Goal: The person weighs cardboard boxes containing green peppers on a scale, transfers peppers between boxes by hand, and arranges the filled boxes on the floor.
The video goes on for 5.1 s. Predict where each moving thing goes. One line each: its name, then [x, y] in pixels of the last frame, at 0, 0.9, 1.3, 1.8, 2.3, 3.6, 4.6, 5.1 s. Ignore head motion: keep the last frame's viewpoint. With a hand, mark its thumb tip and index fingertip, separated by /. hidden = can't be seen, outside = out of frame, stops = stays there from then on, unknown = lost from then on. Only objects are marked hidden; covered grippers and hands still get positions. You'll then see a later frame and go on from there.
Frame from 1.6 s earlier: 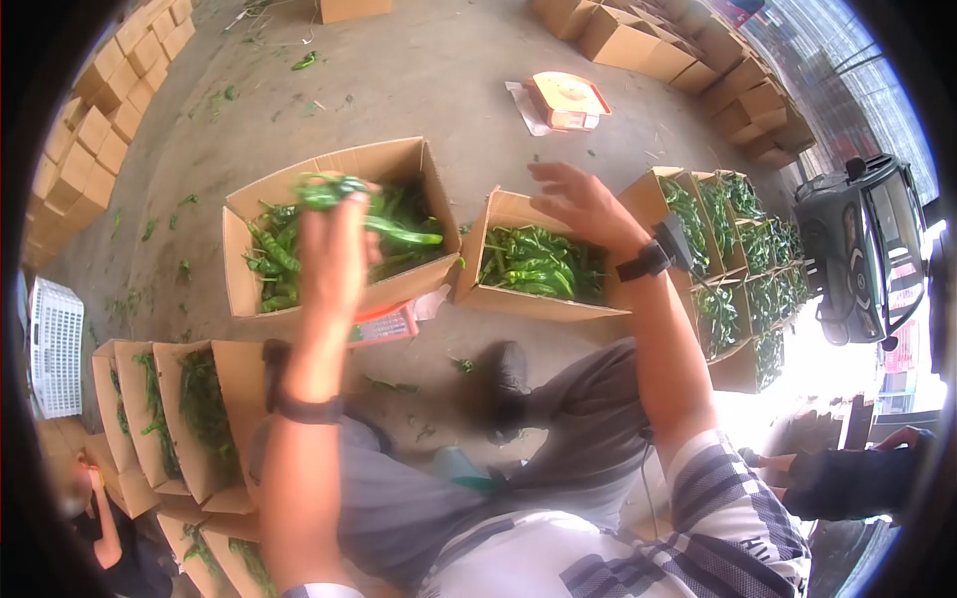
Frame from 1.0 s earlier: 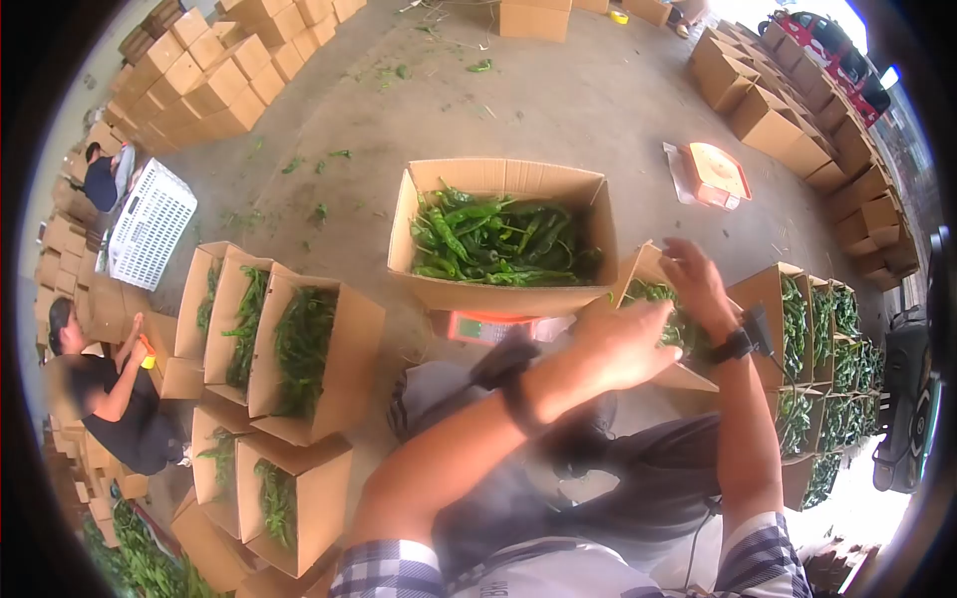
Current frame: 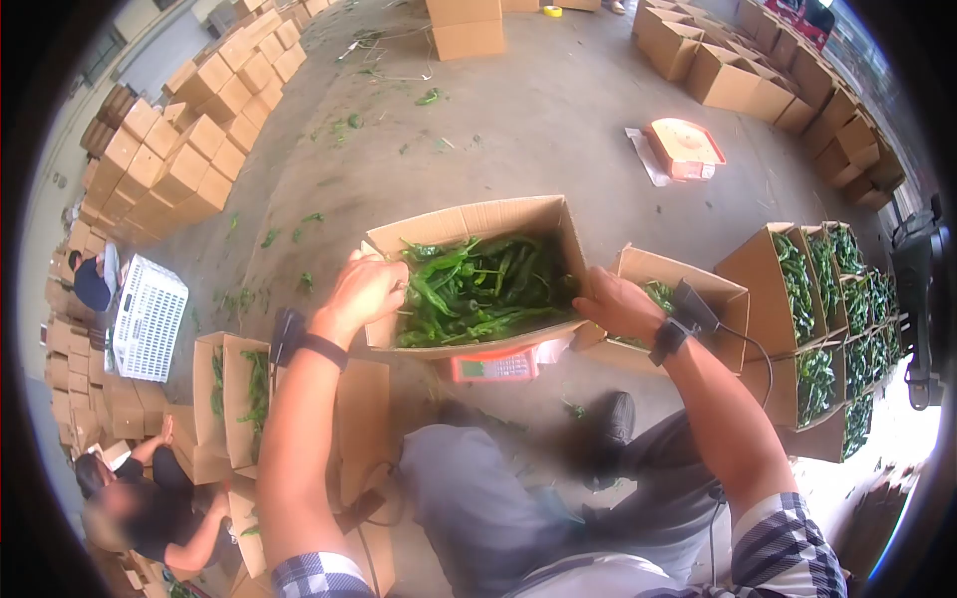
cardboard box of green peppers: [476, 281] [484, 273] [479, 274] [479, 274] [479, 274] [389, 536] [408, 583] outside
left hand: [396, 293]/[396, 287] [432, 263]/[433, 262] [396, 269]/[400, 268] [370, 310]/[376, 315] [385, 412]/[390, 404] [403, 594]/[403, 588] outside unknown
right hand: [579, 303]/[600, 290] [512, 320]/[519, 252] [499, 313]/[509, 294] [435, 355]/[417, 302] [490, 258]/[498, 223] [421, 451]/[430, 437] [470, 505]/[438, 484] unknown

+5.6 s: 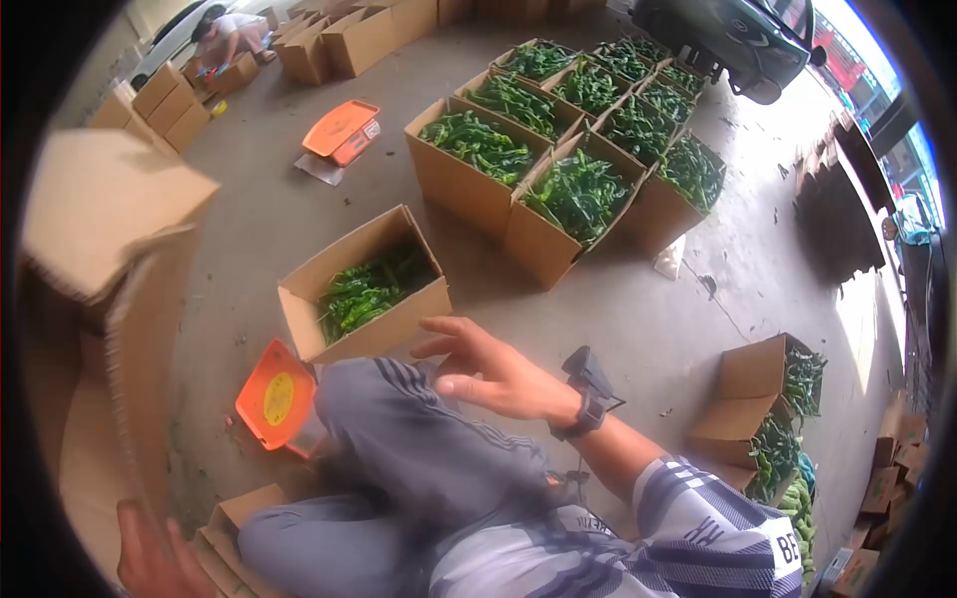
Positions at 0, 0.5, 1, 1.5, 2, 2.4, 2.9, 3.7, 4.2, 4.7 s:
cardboard box of green peppers: [366, 289] [366, 289] [366, 289] [366, 289] [374, 306] [372, 302] [264, 326] [238, 391] stops
empty cardboard box: hidden [608, 359] [638, 391] [601, 383] stops
cardboard box full of green peppers: [473, 157] [473, 157] [473, 157] [473, 157] [473, 157] [473, 157] [473, 157] [473, 157] [457, 161] [406, 221]

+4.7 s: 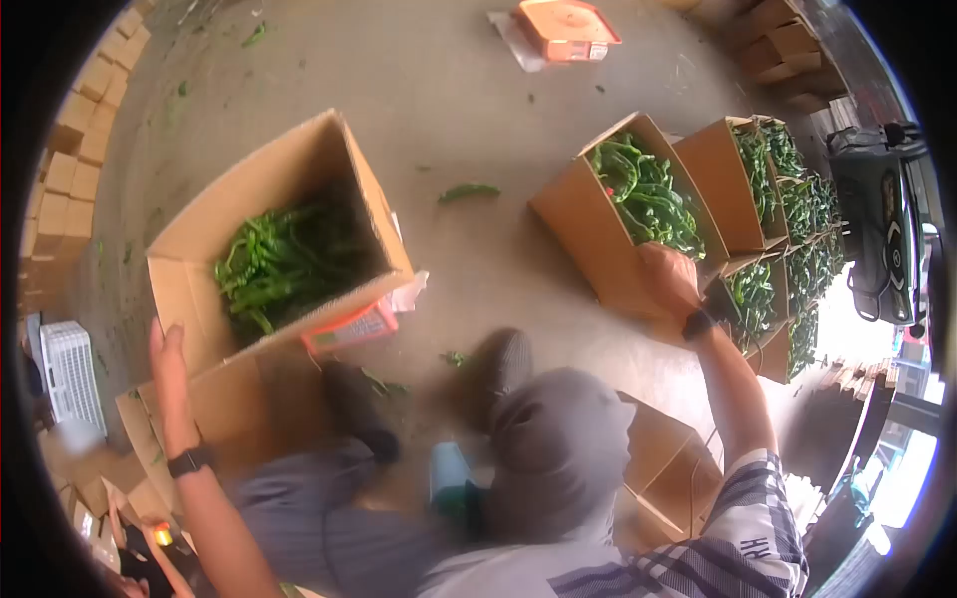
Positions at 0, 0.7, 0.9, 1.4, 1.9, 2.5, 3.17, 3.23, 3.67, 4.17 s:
cardboard box full of green peppers: [636, 209] [592, 225] stops
single green pepper: [470, 191] hidden hidden hidden [444, 294] [689, 260] hidden hidden hidden hidden
light green pepper: hidden [248, 297] [248, 297] [248, 297] hidden hidden [255, 314] [247, 296] [147, 369] hidden
left hand: [172, 320]/[164, 307] [173, 327]/[166, 314] [177, 323]/[171, 310] [177, 325]/[176, 313] [161, 299]/[146, 275] [270, 318]/[264, 301] [242, 333]/[230, 318] [229, 320]/[217, 309] [132, 363]/[170, 361] unknown
right hand: [641, 259]/[646, 262] [440, 232]/[452, 227] [448, 239]/[458, 233] [447, 247]/[454, 240] [458, 290]/[461, 281] [673, 279]/[682, 272] [616, 280]/[643, 229] [616, 282]/[644, 230] [612, 278]/[643, 223] [619, 264]/[644, 213]

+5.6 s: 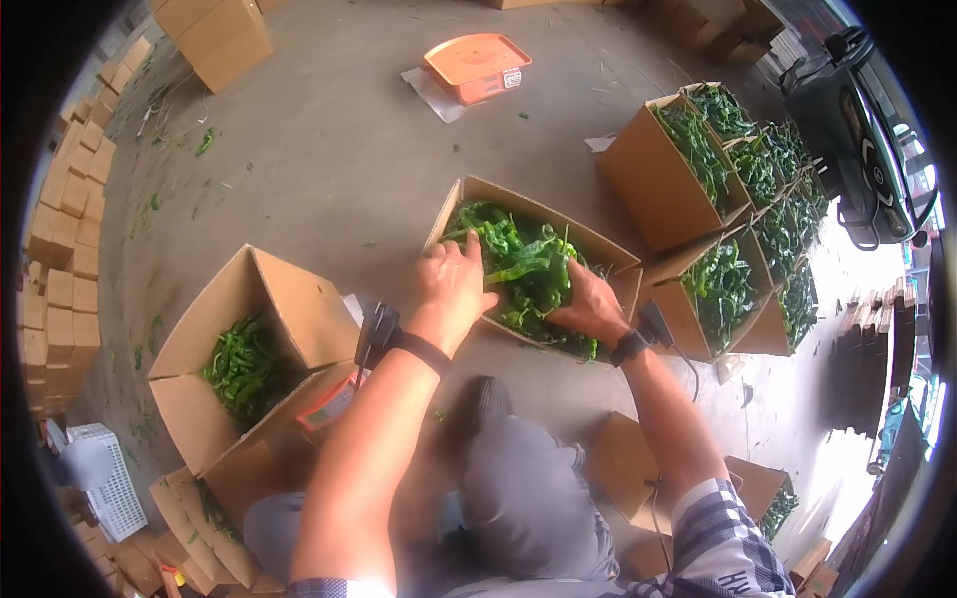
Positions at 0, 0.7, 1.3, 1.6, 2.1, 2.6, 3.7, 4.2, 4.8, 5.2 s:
large bunch of green peppers: [526, 269] [545, 267] [582, 198] [580, 164] [186, 315] [241, 373] [241, 373] hidden hidden hidden
single green pepper: hidden hidden hidden hidden [348, 393] [348, 393] hidden [245, 263] hidden hidden
left hand: [487, 306]/[468, 235] [517, 278]/[514, 225] [547, 237]/[534, 164] [509, 238]/[465, 153] [173, 394]/[148, 356] [227, 543]/[210, 517] [240, 552]/[229, 540] [235, 403]/[223, 372] [384, 420]/[377, 376] [479, 308]/[468, 286]
right hand: [550, 315]/[561, 265] [562, 313]/[572, 260] [597, 274]/[612, 218] [589, 259]/[587, 183] [191, 396]/[155, 338] [408, 354]/[405, 332] [404, 326]/[406, 318] [215, 347]/[241, 294] [498, 319]/[533, 269] [503, 317]/[518, 267]

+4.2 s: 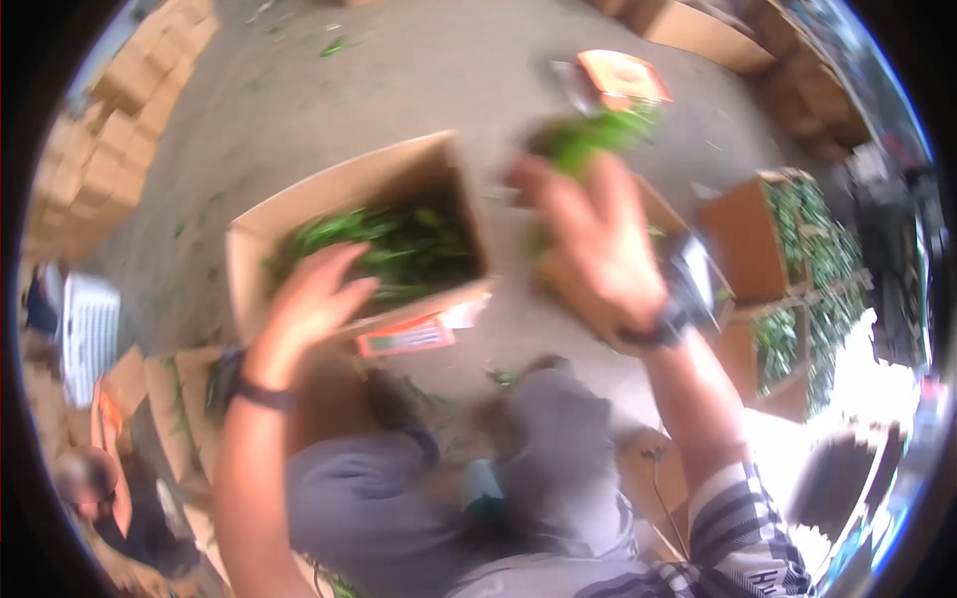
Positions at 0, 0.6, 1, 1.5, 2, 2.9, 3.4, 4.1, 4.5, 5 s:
handful of green peppers: hidden hidden [645, 265] [639, 269] [675, 269] [406, 118] [343, 273] hidden hidden hidden
small green pepper: hidden hidden hidden hidden hidden hidden hidden [572, 334] [567, 341] [642, 310]
left hand: [359, 284]/[354, 247] [582, 336]/[591, 294] [613, 283]/[606, 262] [619, 267]/[609, 264] [555, 331]/[568, 327] [548, 394]/[537, 392] [543, 421]/[535, 405] [543, 438]/[538, 426] [545, 439]/[537, 424] [565, 434]/[560, 417]
right hand: [515, 188]/[527, 161] [622, 299]/[655, 270] [626, 299]/[647, 263] [630, 301]/[646, 272] [679, 298]/[684, 250] [408, 219]/[373, 65] [482, 235]/[466, 195] [567, 377]/[568, 357] [565, 347]/[573, 335] [629, 313]/[632, 303]

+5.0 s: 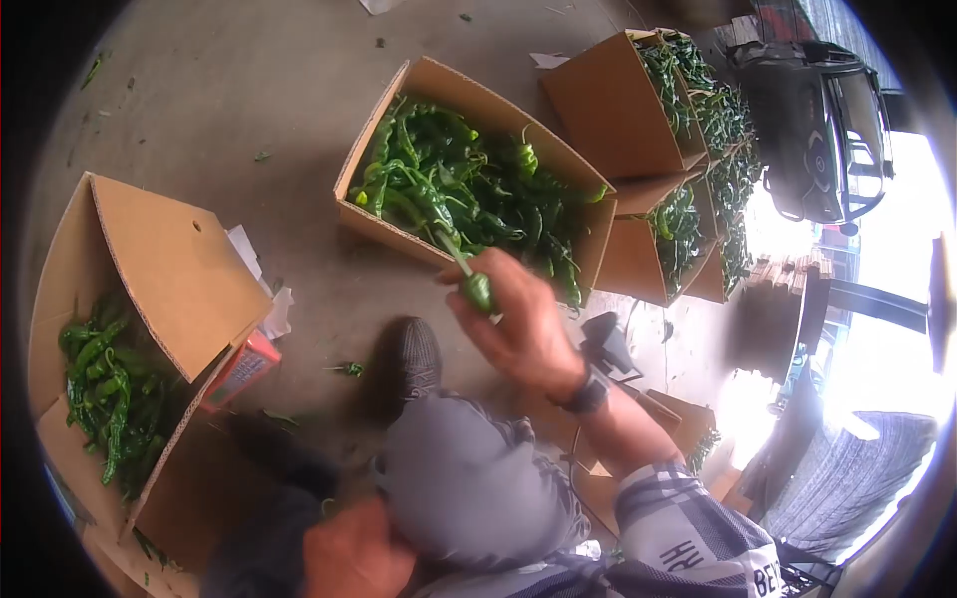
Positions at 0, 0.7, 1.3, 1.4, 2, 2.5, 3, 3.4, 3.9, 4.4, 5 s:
few dark green peppers: hidden [568, 243] [565, 245] [558, 264] hidden hidden hidden hidden hidden hidden hidden
left hand: [419, 531]/[402, 514] [407, 542]/[389, 523] [394, 544]/[379, 526] [394, 547]/[379, 531] [402, 548]/[392, 531] [401, 550]/[390, 543] [412, 553]/[399, 545] [407, 548]/[395, 542] [361, 577]/[350, 561] unknown
right hand: [455, 299]/[457, 278] [558, 270]/[592, 239] [557, 287]/[578, 249] [559, 282]/[580, 246] outside/[113, 377] unknown

